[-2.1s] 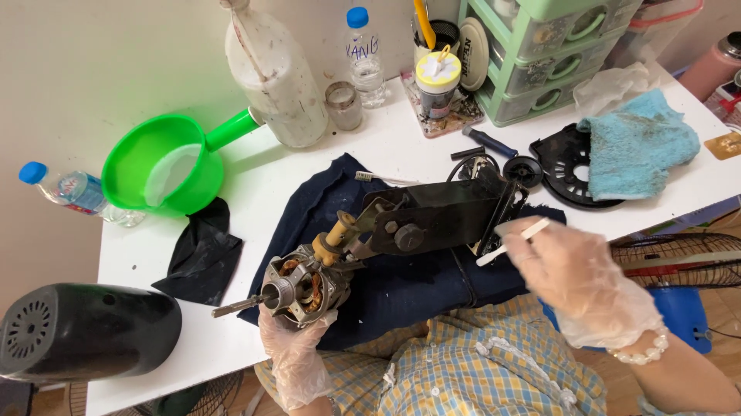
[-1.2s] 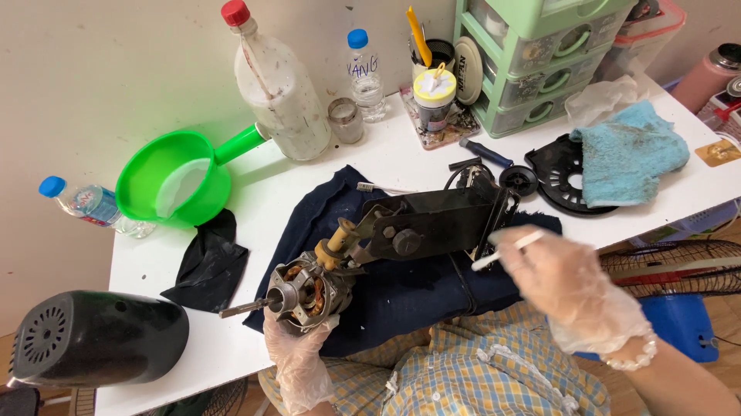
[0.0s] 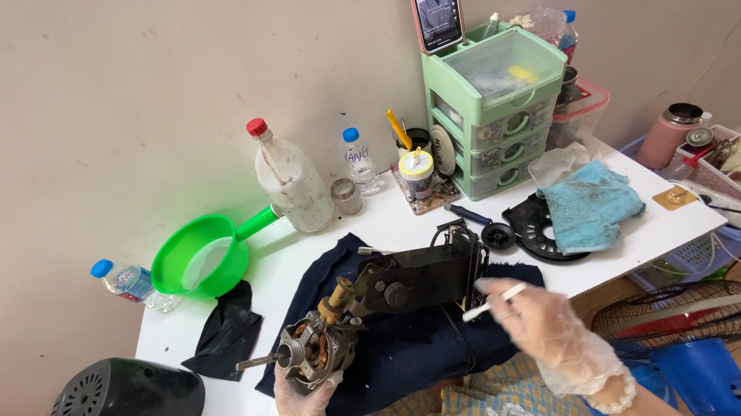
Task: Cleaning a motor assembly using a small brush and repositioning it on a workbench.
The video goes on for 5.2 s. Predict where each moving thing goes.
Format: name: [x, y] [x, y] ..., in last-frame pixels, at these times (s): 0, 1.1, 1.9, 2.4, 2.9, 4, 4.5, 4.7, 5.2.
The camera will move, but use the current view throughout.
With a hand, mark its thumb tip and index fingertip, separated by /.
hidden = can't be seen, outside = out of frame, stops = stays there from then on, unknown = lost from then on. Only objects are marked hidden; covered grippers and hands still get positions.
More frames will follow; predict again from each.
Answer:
white toothbrush: [494, 302] [505, 321] [518, 334] [513, 318] [513, 314] [506, 323] [496, 319] [490, 316] [503, 314]
left hand: [302, 356]/[303, 326] [335, 376]/[293, 332] [338, 373]/[287, 330] [338, 374]/[287, 329] [336, 375]/[292, 331] [285, 350]/[314, 326] [335, 375]/[291, 333] stops
right hand: [492, 302]/[483, 290] [500, 316]/[488, 302] [495, 328]/[497, 319] [489, 313]/[484, 309] [488, 313]/[483, 304] [486, 318]/[479, 309] [482, 318]/[475, 313] [482, 319]/[471, 311] [486, 316]/[480, 309]

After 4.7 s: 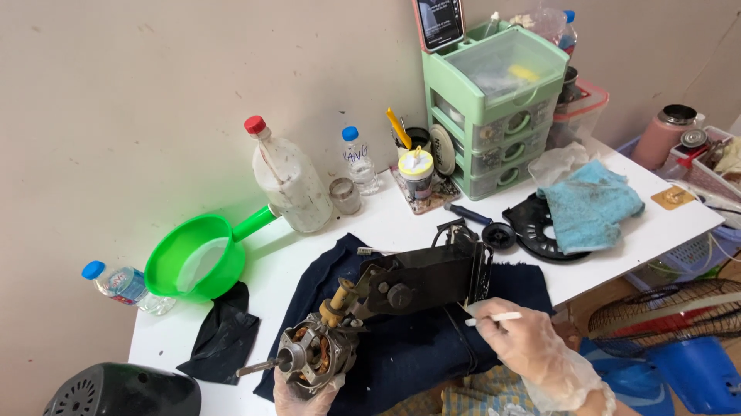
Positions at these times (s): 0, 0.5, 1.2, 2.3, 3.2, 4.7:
white toothbrush: [494, 318] [507, 316] [503, 320] [498, 317] [512, 313] [494, 318]

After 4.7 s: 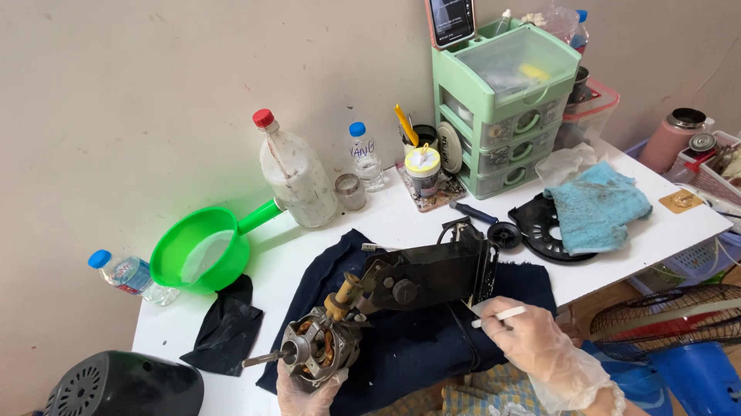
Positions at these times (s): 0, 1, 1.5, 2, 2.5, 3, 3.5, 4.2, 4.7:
white toothbrush: [499, 315] [512, 311] [518, 306] [509, 309] [512, 310] [555, 276] [551, 319] [572, 305] [594, 298]
left hand: [331, 367]/[298, 330] [343, 373]/[294, 328] stops
right hand: [489, 317]/[482, 310] [496, 313]/[493, 304] [502, 309]/[496, 303] [496, 310]/[491, 303] [496, 313]/[492, 303] [530, 281]/[532, 272] [523, 327]/[523, 315] [548, 301]/[544, 295] [569, 300]/[564, 295]

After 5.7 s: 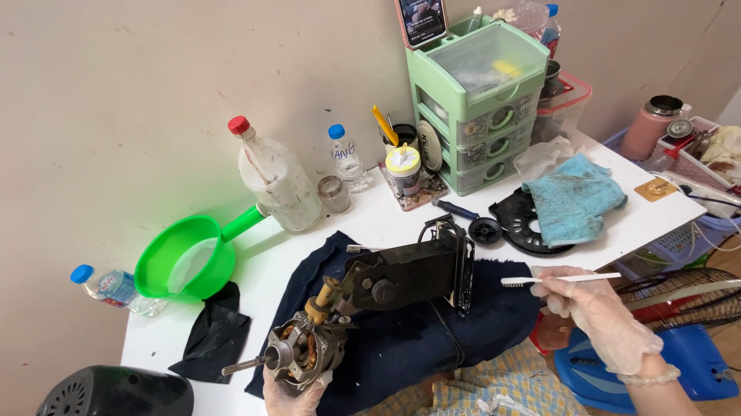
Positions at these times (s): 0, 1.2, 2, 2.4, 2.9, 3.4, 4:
white toothbrush: [560, 278] [560, 280] [555, 315] [564, 298] [558, 300] [604, 283] [586, 296]
left hand: [326, 377]/[283, 332] [324, 377]/[275, 335] [279, 368]/[283, 337] [275, 365]/[280, 332] [311, 379]/[274, 338] [305, 374]/[270, 342] [311, 379]/[272, 339]
right hand: [543, 278]/[534, 272] [539, 283]/[533, 271] [544, 314]/[528, 309] [556, 311]/[549, 291] [554, 293]/[548, 282] [593, 274]/[582, 269] [569, 292]/[563, 282]

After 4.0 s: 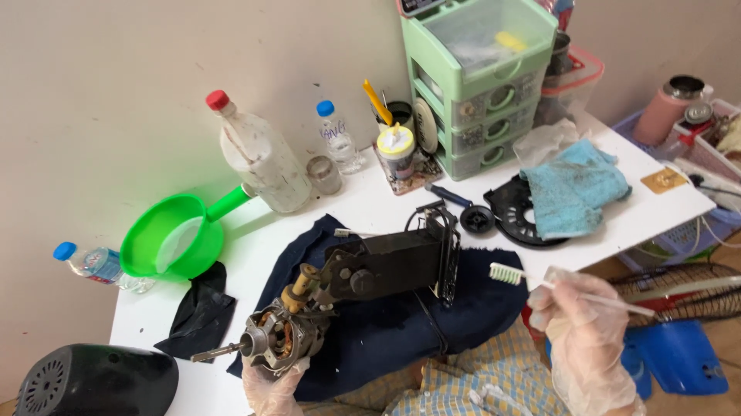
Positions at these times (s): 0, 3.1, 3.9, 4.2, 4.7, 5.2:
white toothbrush: [571, 291] [495, 339] [521, 323] [522, 320] [527, 299] [501, 301]
right hand: [553, 287]/[549, 276] [485, 334]/[482, 334] [527, 321]/[513, 314] [522, 315]/[510, 314] [536, 303]/[523, 293] [485, 313]/[484, 310]

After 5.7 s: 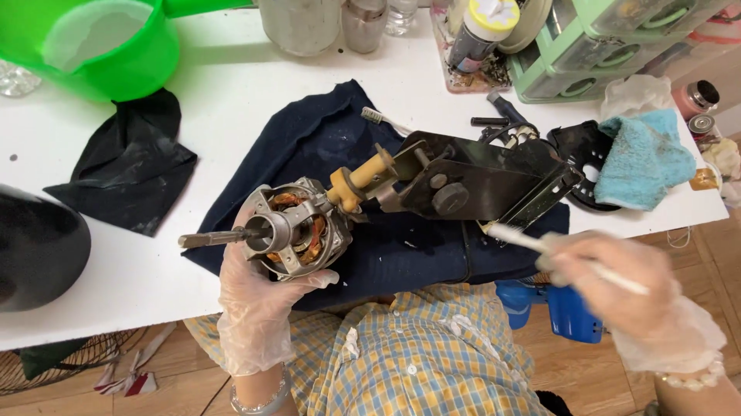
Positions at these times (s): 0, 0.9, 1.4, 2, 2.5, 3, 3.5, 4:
fan motor assembly with black bracket: [405, 196] [405, 197] [404, 197] [402, 191] [385, 181] [378, 178] [379, 182] [376, 177]
white toothbrush: [567, 258] [624, 226] [620, 236] [619, 232] [605, 210] [574, 219] [573, 227] [629, 215]
left hand: [328, 283]/[268, 193] [328, 284]/[267, 197] [329, 282]/[266, 202] [330, 284]/[260, 198] [322, 271]/[255, 200] [295, 255]/[266, 194] [319, 271]/[261, 200] [317, 267]/[258, 195]
right hand: [559, 258]/[558, 253] [610, 217]/[595, 219] [602, 233]/[589, 232] [595, 244]/[604, 229] [603, 207]/[572, 200] [577, 215]/[551, 208] [576, 221]/[556, 211] [638, 209]/[607, 199]

